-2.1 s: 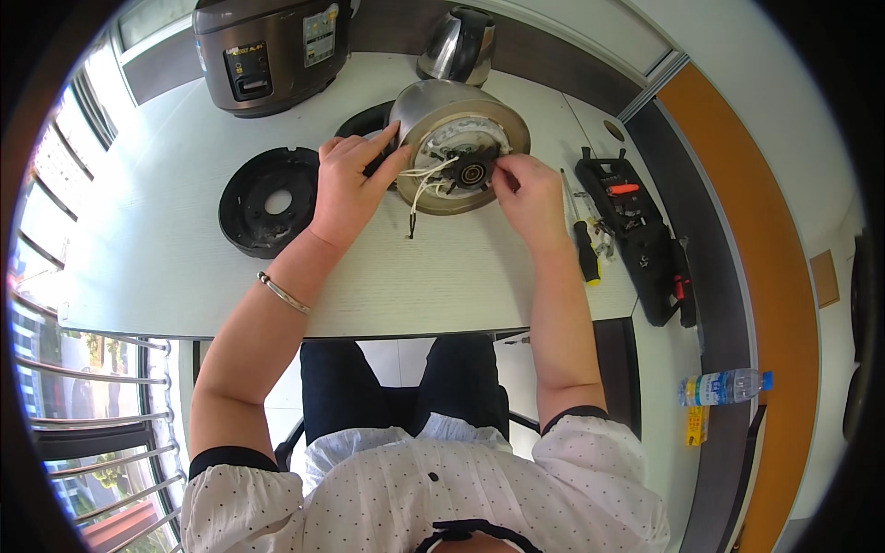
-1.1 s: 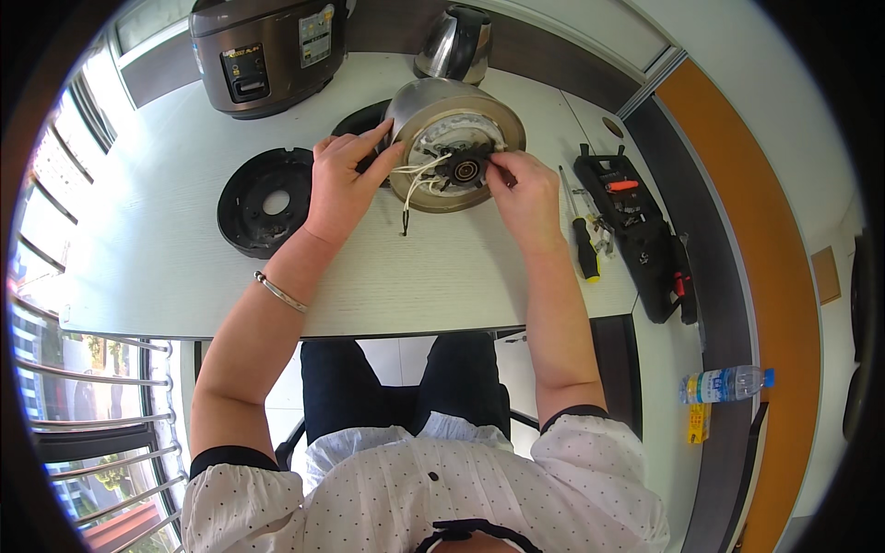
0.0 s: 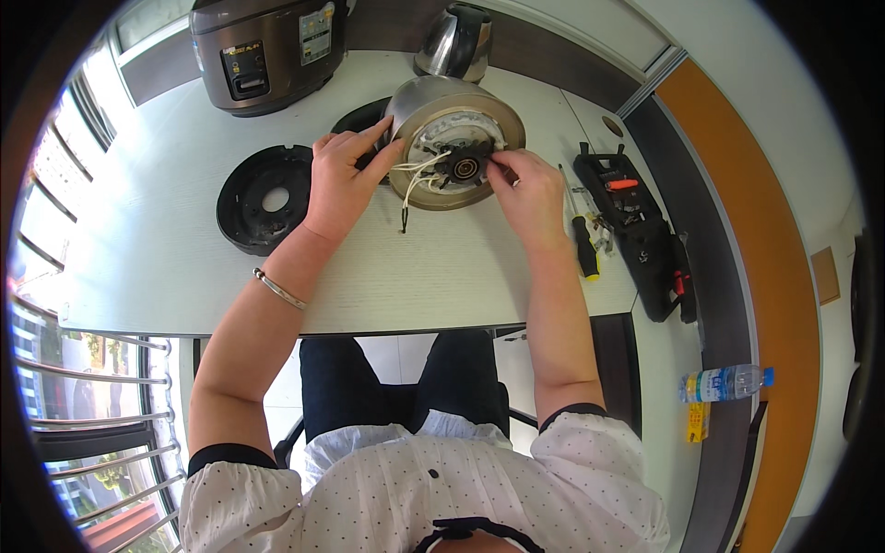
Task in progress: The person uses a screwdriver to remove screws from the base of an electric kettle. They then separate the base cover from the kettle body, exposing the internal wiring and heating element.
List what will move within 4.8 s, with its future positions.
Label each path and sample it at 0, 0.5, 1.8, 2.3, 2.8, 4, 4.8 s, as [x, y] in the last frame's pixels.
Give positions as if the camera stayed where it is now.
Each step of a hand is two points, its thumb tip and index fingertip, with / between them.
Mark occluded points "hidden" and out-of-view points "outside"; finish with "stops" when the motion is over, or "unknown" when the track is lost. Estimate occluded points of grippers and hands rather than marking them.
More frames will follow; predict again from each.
right hand: [490, 166]/[495, 160] [489, 166]/[492, 160] [490, 164]/[493, 157] [489, 167]/[490, 159] [490, 163]/[493, 155] [490, 179]/[484, 188] [488, 166]/[488, 175]

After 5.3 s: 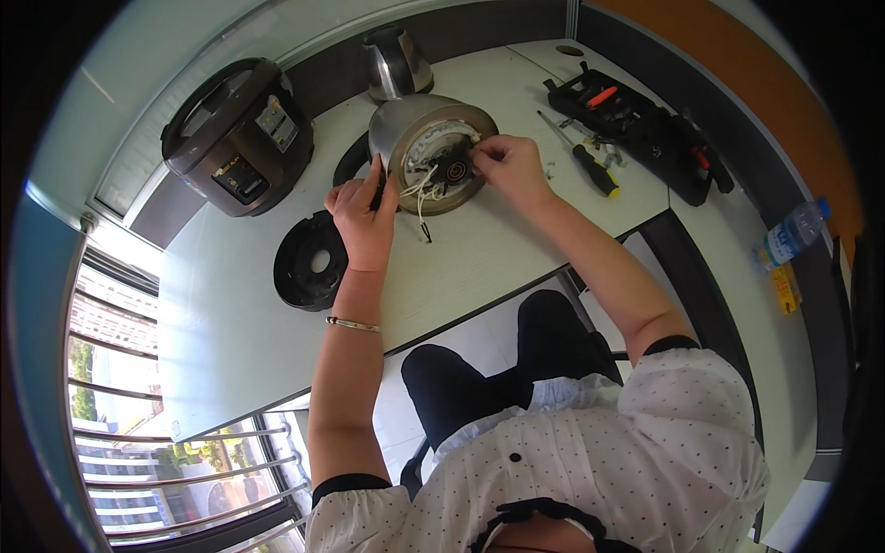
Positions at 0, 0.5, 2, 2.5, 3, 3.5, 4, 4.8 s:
stainless steel kettle body with open base: [433, 152] [432, 152] [429, 154] [413, 159] [421, 155] stops
black kettle thermostat coupler with white wires: [454, 167] [454, 167] [454, 167] [454, 167] [434, 178] stops
left hand: [391, 181]/[380, 161] [391, 181]/[378, 162] [369, 173]/[359, 160] [365, 172]/[348, 167] [438, 193]/[411, 162] [439, 197]/[422, 163] [432, 199]/[421, 168] [411, 203]/[403, 168]
right hand: [470, 154]/[474, 161] [479, 165]/[479, 160] [476, 126]/[475, 106] [447, 128]/[443, 111] [461, 122]/[457, 108] [457, 128]/[454, 112] stops

